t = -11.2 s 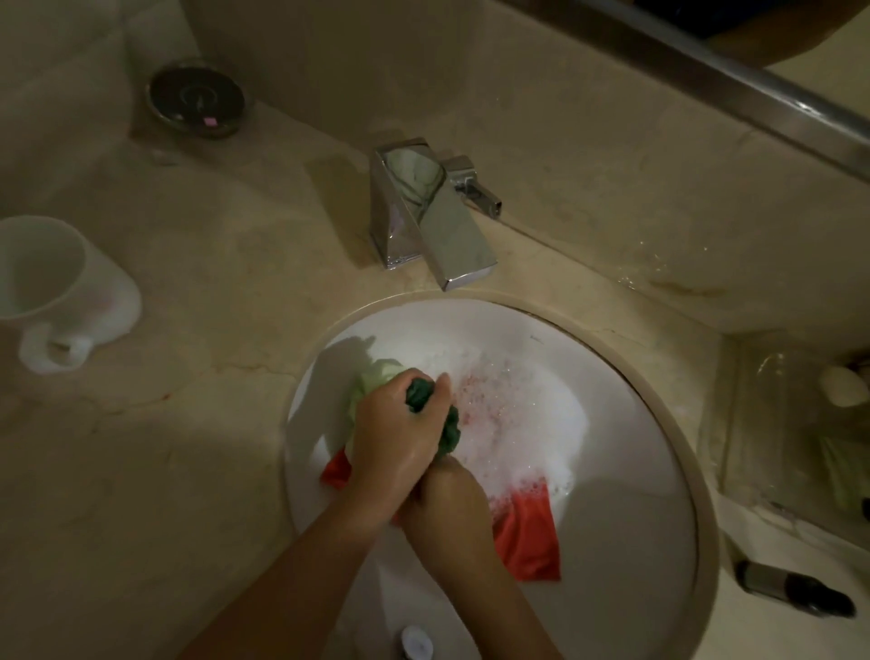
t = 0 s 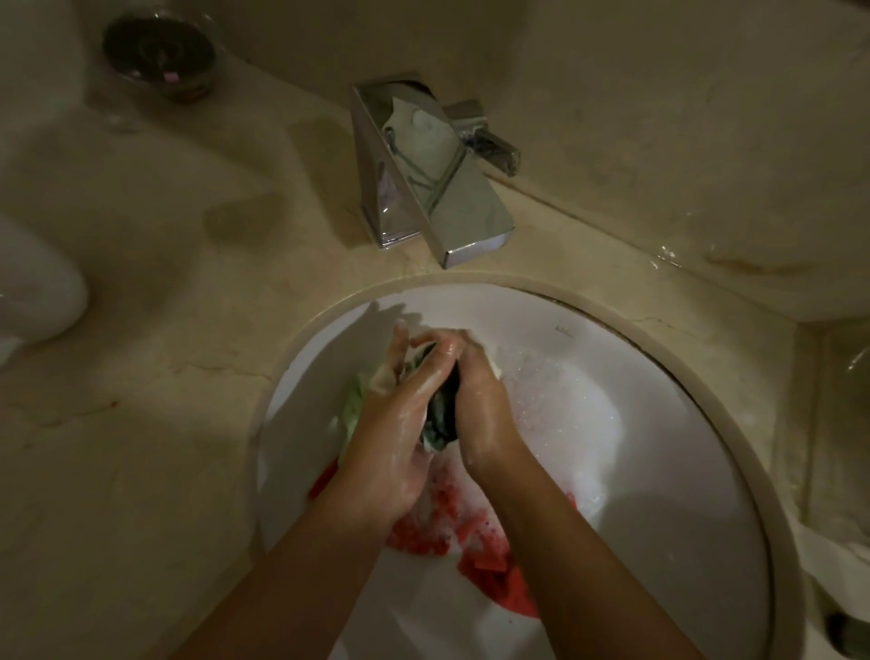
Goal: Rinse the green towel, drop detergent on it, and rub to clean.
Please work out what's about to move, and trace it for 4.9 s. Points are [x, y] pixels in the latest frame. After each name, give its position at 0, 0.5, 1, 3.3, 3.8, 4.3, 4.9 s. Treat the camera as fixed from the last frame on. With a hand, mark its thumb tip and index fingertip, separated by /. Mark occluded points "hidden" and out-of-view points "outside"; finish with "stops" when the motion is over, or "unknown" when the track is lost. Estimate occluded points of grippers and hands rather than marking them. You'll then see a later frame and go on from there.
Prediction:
dark green towel: hidden hidden [424, 420] [410, 386] [475, 342] [424, 325] [416, 317]

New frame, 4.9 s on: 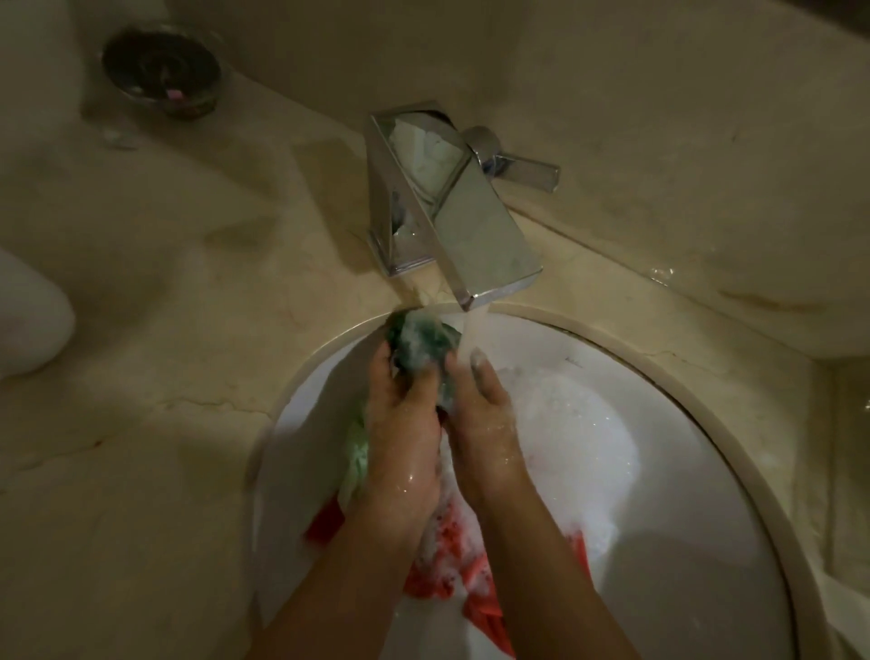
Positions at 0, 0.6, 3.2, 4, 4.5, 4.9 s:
dark green towel: [424, 347] [448, 347] [445, 418] [463, 409] [441, 420] [451, 389]
left hand: [434, 353]/[413, 325] [419, 348]/[439, 357] [413, 343]/[433, 371] [463, 359]/[451, 354] [440, 366]/[459, 370] [429, 347]/[445, 355]
right hand: [439, 352]/[435, 336] [441, 331]/[422, 346] [452, 342]/[430, 358] [478, 364]/[468, 376] [442, 361]/[425, 376] [447, 407]/[450, 367]

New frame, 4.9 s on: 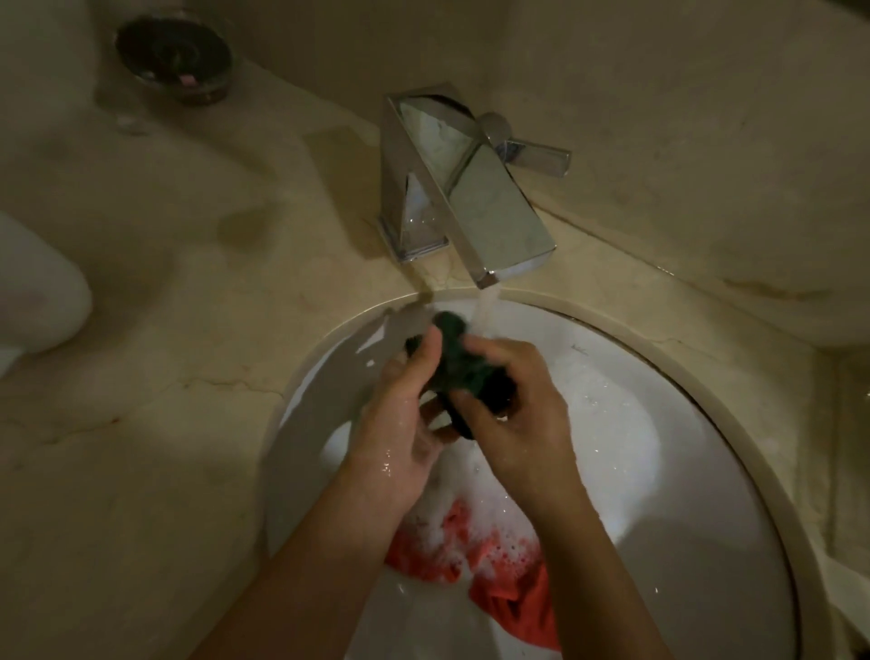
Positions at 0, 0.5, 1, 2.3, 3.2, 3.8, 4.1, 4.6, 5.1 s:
dark green towel: [461, 372] [452, 373] [507, 365] [471, 376] [453, 385] [446, 381] [462, 380] [476, 444] [478, 380]
left hand: [440, 330]/[454, 341] [443, 392]/[456, 324] [494, 326]/[482, 338] [471, 350]/[477, 357] [441, 337]/[478, 355] [404, 332]/[451, 325] [445, 344]/[462, 328] [454, 315]/[475, 341] [412, 363]/[422, 342]
right hand: [457, 390]/[460, 349] [495, 383]/[498, 377] [486, 333]/[455, 354] [476, 341]/[452, 350] [432, 410]/[427, 387] [504, 392]/[502, 389] [516, 346]/[510, 345] [463, 332]/[440, 351] [549, 334]/[556, 329]

